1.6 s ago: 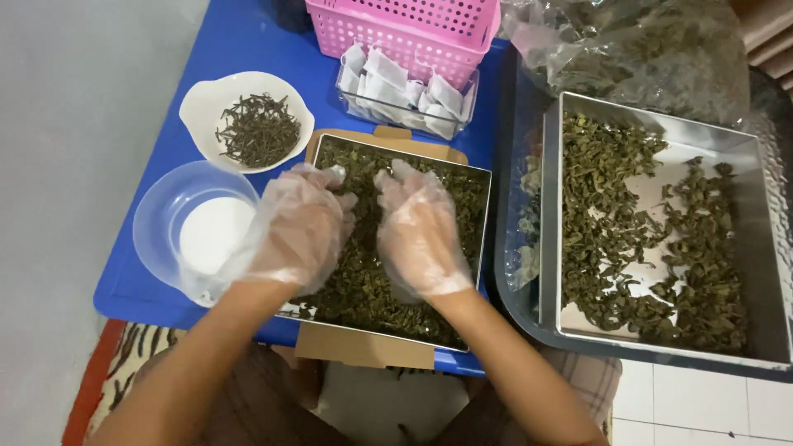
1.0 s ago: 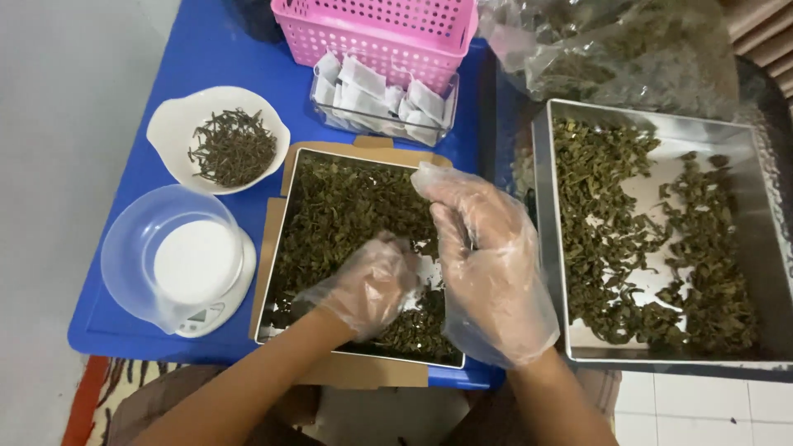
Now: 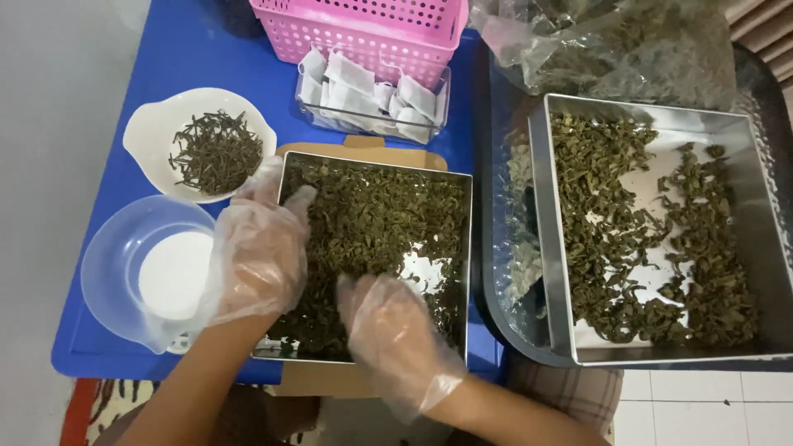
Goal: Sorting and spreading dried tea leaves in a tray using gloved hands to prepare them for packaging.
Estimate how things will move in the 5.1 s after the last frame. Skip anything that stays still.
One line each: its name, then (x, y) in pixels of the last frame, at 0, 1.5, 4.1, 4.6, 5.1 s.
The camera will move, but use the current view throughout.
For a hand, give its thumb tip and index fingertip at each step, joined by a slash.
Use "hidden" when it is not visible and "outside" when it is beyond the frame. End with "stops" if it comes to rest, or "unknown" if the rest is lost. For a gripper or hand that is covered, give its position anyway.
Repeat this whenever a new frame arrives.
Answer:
pile of dried green tea leaves: (369, 254) (374, 251) (359, 256) (344, 262) (344, 262)
left hand: (277, 238)/(305, 206) (294, 223)/(312, 189) (322, 271)/(353, 240) (325, 216)/(341, 199) (326, 241)/(338, 219)
right hand: (375, 315)/(358, 277) (369, 294)/(367, 294) (400, 255)/(399, 251) (379, 251)/(375, 255) (380, 230)/(367, 236)

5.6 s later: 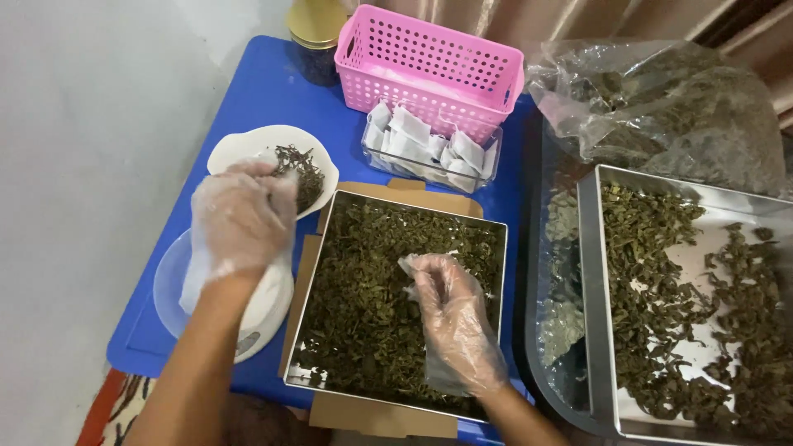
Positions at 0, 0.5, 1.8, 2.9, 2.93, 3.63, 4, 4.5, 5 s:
left hand: (289, 180)/(262, 202) (309, 192)/(303, 191) (333, 199)/(345, 188) (396, 273)/(397, 267) (395, 273)/(396, 268) (409, 271)/(387, 273) (359, 222)/(372, 221) (346, 232)/(363, 215) (364, 237)/(379, 232)
right hand: (417, 274)/(408, 271) (419, 285)/(419, 284) (386, 307)/(393, 308) (407, 283)/(399, 261) (409, 282)/(399, 263) (416, 278)/(418, 280) (398, 285)/(396, 289) (417, 295)/(410, 300) (399, 278)/(405, 269)

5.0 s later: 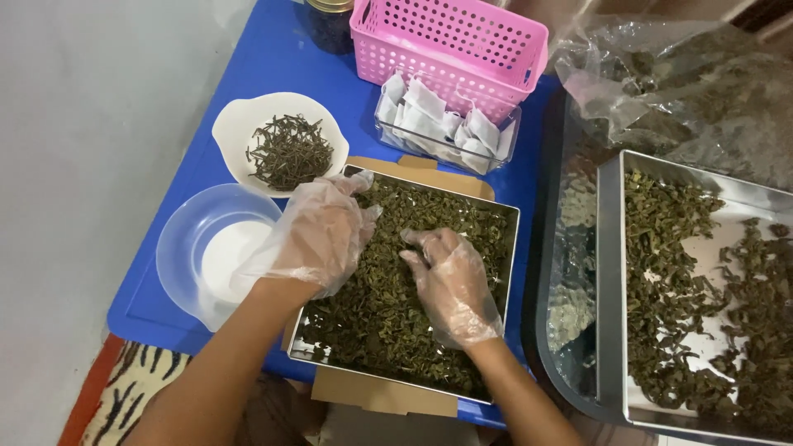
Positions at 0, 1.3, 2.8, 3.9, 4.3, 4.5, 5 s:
left hand: (374, 211)/(389, 206) (408, 245)/(392, 244) (338, 174)/(324, 123) (381, 198)/(376, 175) (332, 169)/(350, 182) (337, 167)/(356, 186) (348, 184)/(359, 175)
right hand: (407, 255)/(412, 246) (420, 256)/(419, 259) (435, 287)/(434, 251) (404, 264)/(398, 268) (448, 260)/(443, 253) (448, 261)/(428, 250) (418, 294)/(396, 260)

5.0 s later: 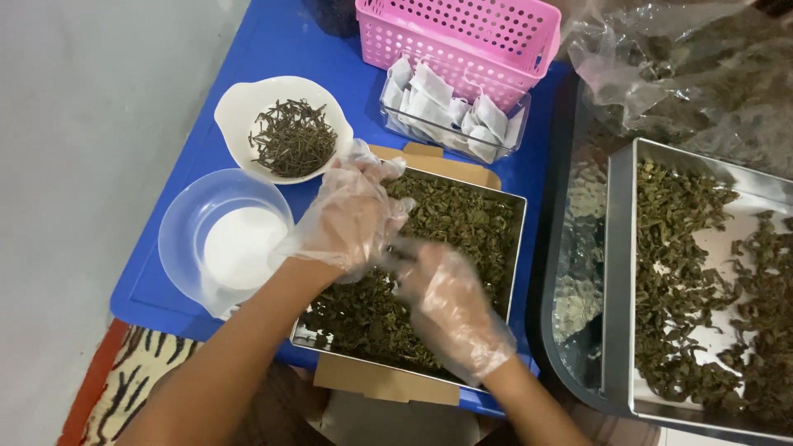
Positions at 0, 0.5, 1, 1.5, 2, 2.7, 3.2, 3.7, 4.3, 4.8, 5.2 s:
pile of dried green tea leaves: (403, 275) (406, 269) (406, 268) (405, 268) (403, 268) (400, 267) (409, 253) (407, 261) (395, 274) (408, 269) (390, 271)
left hand: (352, 169)/(364, 160) (362, 161)/(373, 156) (343, 211)/(368, 194) (349, 215)/(356, 218) (350, 226)/(359, 221) (352, 225)/(352, 227) (371, 213)/(372, 209) (363, 208)/(353, 206) (397, 208)/(388, 200) (362, 174)/(371, 166) (377, 190)/(368, 189)
right hand: (422, 282)/(401, 248) (414, 264)/(405, 256) (473, 256)/(450, 214) (431, 267)/(436, 253) (419, 281)/(424, 271) (415, 263)/(410, 274) (373, 290)/(355, 279) (371, 273)/(350, 290) (396, 240)/(399, 241) (410, 292)/(348, 257) (384, 274)/(345, 264)

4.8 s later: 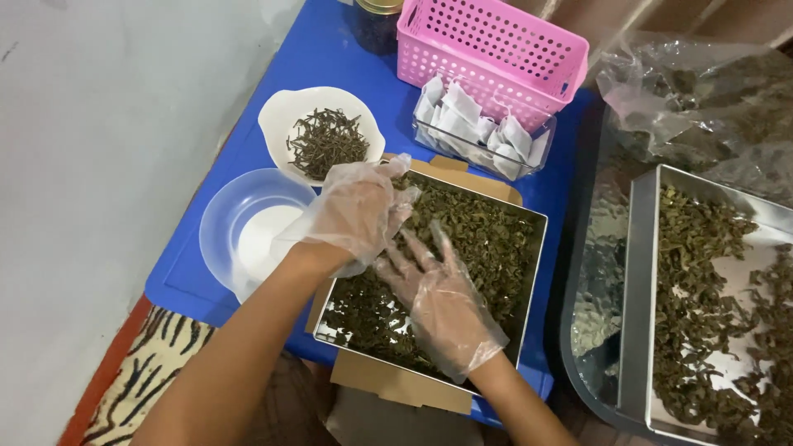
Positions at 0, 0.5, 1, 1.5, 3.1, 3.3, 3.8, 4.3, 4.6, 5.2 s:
pile of dried green tea leaves: (431, 275) (418, 273) (424, 273) (426, 264) (408, 277) (407, 269) (413, 279) (422, 277) (422, 286) (422, 286)
left hand: (394, 181)/(401, 175) (404, 198)/(395, 196) (365, 161)/(378, 166) (387, 182)/(395, 154) (380, 188)/(377, 193) (384, 187)/(380, 189) (375, 213)/(373, 210) (387, 207)/(372, 209) (417, 223)/(415, 217) (416, 218)/(412, 216)
right hand: (432, 297)/(374, 260) (411, 276)/(375, 263) (389, 274)/(379, 265) (382, 282)/(391, 275) (451, 298)/(409, 248) (438, 307)/(402, 265) (441, 272)/(427, 269) (447, 284)/(426, 249) (445, 246)/(448, 222) (437, 253)/(431, 247)

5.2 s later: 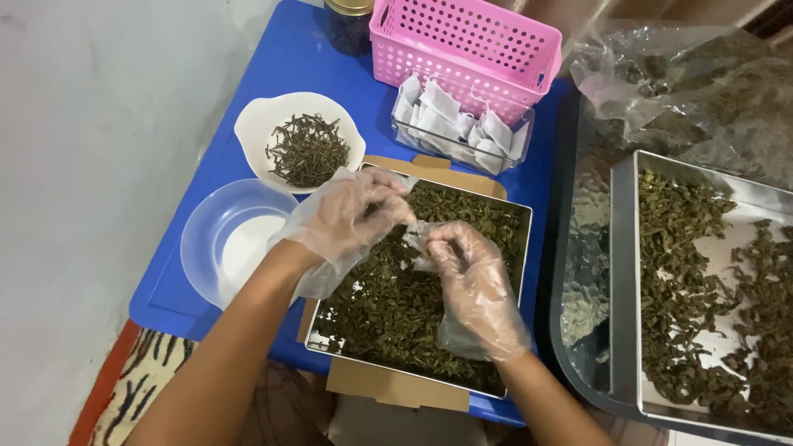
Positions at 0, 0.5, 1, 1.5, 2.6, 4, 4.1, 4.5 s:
pile of dried green tea leaves: (409, 282) (409, 282) (409, 282) (409, 282) (427, 262) (417, 272) stops
left hand: (401, 217)/(397, 214) (408, 221)/(382, 230) (417, 226)/(383, 229) (421, 229)/(413, 224) (380, 200)/(398, 185) (374, 186)/(390, 175) (372, 185)/(389, 174) (382, 193)/(397, 174)
right hand: (425, 250)/(418, 244) (441, 232)/(420, 236) (429, 240)/(422, 246) (418, 245)/(410, 253) (439, 279)/(402, 262) (485, 231)/(486, 232) (482, 223)/(480, 217) (456, 237)/(444, 224)

